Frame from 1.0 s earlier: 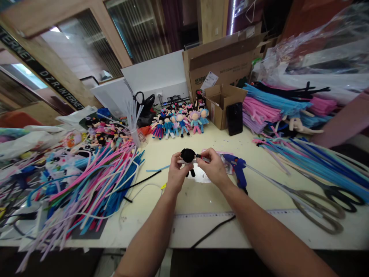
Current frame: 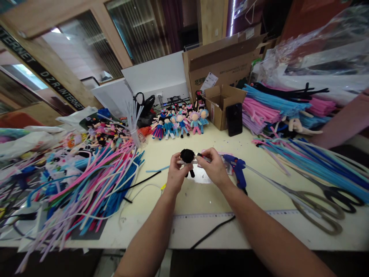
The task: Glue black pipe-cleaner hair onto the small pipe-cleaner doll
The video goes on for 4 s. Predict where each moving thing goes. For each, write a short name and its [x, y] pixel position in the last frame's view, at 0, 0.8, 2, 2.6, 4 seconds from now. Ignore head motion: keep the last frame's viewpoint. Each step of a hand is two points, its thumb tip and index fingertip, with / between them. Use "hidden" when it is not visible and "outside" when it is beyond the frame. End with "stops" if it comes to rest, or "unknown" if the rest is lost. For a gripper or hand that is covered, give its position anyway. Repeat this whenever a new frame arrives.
small pipe-cleaner doll with black hair, white shirt and black trousers: [188, 162] [188, 171] [192, 172] [187, 165] [187, 166]
left hand: [192, 165]/[183, 155] [193, 172]/[194, 161] [191, 168]/[200, 170] [186, 164]/[187, 157] [173, 154]/[181, 159]
right hand: [198, 156]/[202, 156] [203, 156]/[196, 153] [207, 153]/[200, 148] [193, 163]/[197, 159] [189, 173]/[190, 169]

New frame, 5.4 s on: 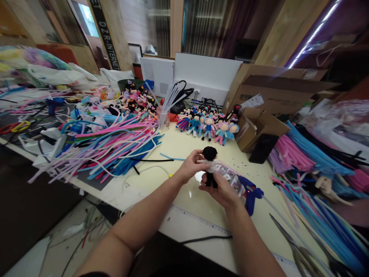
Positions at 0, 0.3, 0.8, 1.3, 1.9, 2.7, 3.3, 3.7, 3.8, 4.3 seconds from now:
small pipe-cleaner doll with black hair, white shirt and black trousers: [210, 165] [216, 164] [225, 163] [212, 166] [211, 166] [215, 165] [211, 161] [210, 161] [210, 161] [216, 158]
left hand: [211, 164]/[206, 154] [200, 151]/[201, 156] [184, 142]/[183, 139] [202, 154]/[204, 153] [205, 159]/[210, 156] [206, 157]/[206, 159] [204, 155]/[201, 156] [189, 149]/[190, 148] [193, 152]/[195, 150] [205, 160]/[205, 158]
right hand: [214, 171]/[204, 171] [220, 169]/[206, 168] [229, 168]/[213, 165] [215, 169]/[202, 169] [209, 171]/[203, 173] [228, 166]/[207, 163] [214, 169]/[202, 171] [212, 169]/[202, 171] [211, 169]/[202, 171] [211, 168]/[212, 167]

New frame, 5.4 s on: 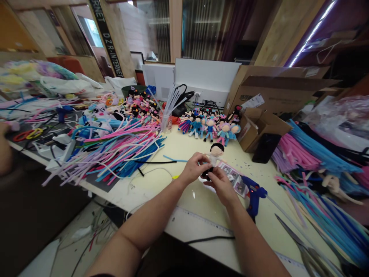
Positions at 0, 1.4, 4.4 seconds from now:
small pipe-cleaner doll with black hair, white shirt and black trousers: [214, 159] [214, 150] [174, 126]
left hand: [211, 164]/[207, 162] [208, 183]/[209, 181] [215, 179]/[214, 176]
right hand: [208, 171]/[209, 172] [205, 161]/[209, 161] [169, 138]/[172, 137]

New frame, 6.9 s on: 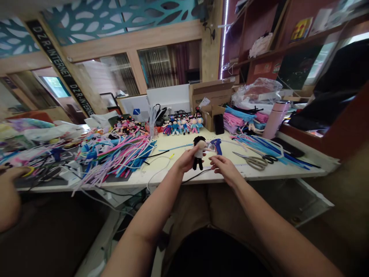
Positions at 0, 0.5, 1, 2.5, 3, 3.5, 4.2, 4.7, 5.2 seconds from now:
small pipe-cleaner doll with black hair, white shirt and black trousers: [199, 152] [204, 151] [199, 143] [192, 159] stops
large scissors with olive-grey handles: [253, 161] [253, 161] [253, 161] [253, 161] [253, 161] [253, 161] [253, 161] [255, 167] [253, 179]
short black pipe-cleaner piece: [146, 162] [146, 162] [146, 162] hidden [148, 165] [150, 151] [185, 158] [210, 163] [205, 155]
left hand: [199, 144]/[204, 147] [200, 142]/[205, 146] [198, 135]/[200, 136] [162, 147]/[163, 148] [146, 163]/[148, 165] [154, 152]/[153, 152] [201, 154]/[198, 155] [207, 163]/[207, 164] [205, 155]/[204, 158]
right hand: [210, 159]/[209, 161] [200, 156]/[199, 153] [197, 148]/[197, 148] unknown

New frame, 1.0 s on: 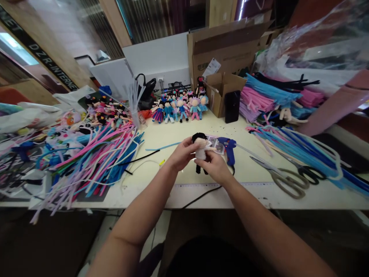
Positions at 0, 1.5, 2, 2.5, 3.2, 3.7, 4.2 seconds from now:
small pipe-cleaner doll with black hair, white shirt and black trousers: [200, 152] [190, 169] stops
large scissors with olive-grey handles: [283, 178] [283, 178] [283, 178] [283, 178] [283, 178] [279, 178] [280, 208]
short black pipe-cleaner piece: [129, 172] hidden [130, 174] [129, 160] [179, 169] [217, 176] [210, 165]
left hand: [199, 142]/[201, 139] [145, 153]/[147, 153] [128, 173]/[131, 173] [133, 161]/[132, 161] [203, 171]/[198, 170] [211, 178]/[211, 179] [209, 168]/[207, 170]

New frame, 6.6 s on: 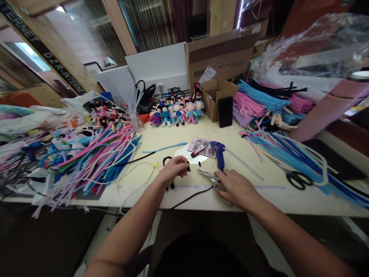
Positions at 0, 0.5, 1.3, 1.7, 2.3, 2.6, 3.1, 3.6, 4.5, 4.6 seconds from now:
small pipe-cleaner doll with black hair, white shirt and black trousers: [167, 164] [167, 164] [168, 173] [181, 154] [179, 152] [180, 152] stops
large scissors with olive-grey handles: [217, 183] [261, 177] stops
short black pipe-cleaner piece: [189, 168] [192, 163] [182, 149] [194, 140] [190, 141] [190, 140] [190, 141] [188, 143] stops
left hand: [190, 166]/[186, 165] [196, 167]/[192, 165] [174, 164]/[170, 158] [186, 151]/[184, 141] [184, 152]/[182, 141] [185, 153]/[183, 141] [186, 152]/[184, 141] [187, 152]/[186, 141] stops
right hand: [220, 190]/[216, 179] [238, 180]/[234, 177] [181, 151]/[180, 148] [194, 143]/[193, 140] [193, 144]/[188, 141] [194, 143]/[188, 141] [194, 143]/[189, 142] [192, 144]/[189, 143] stops

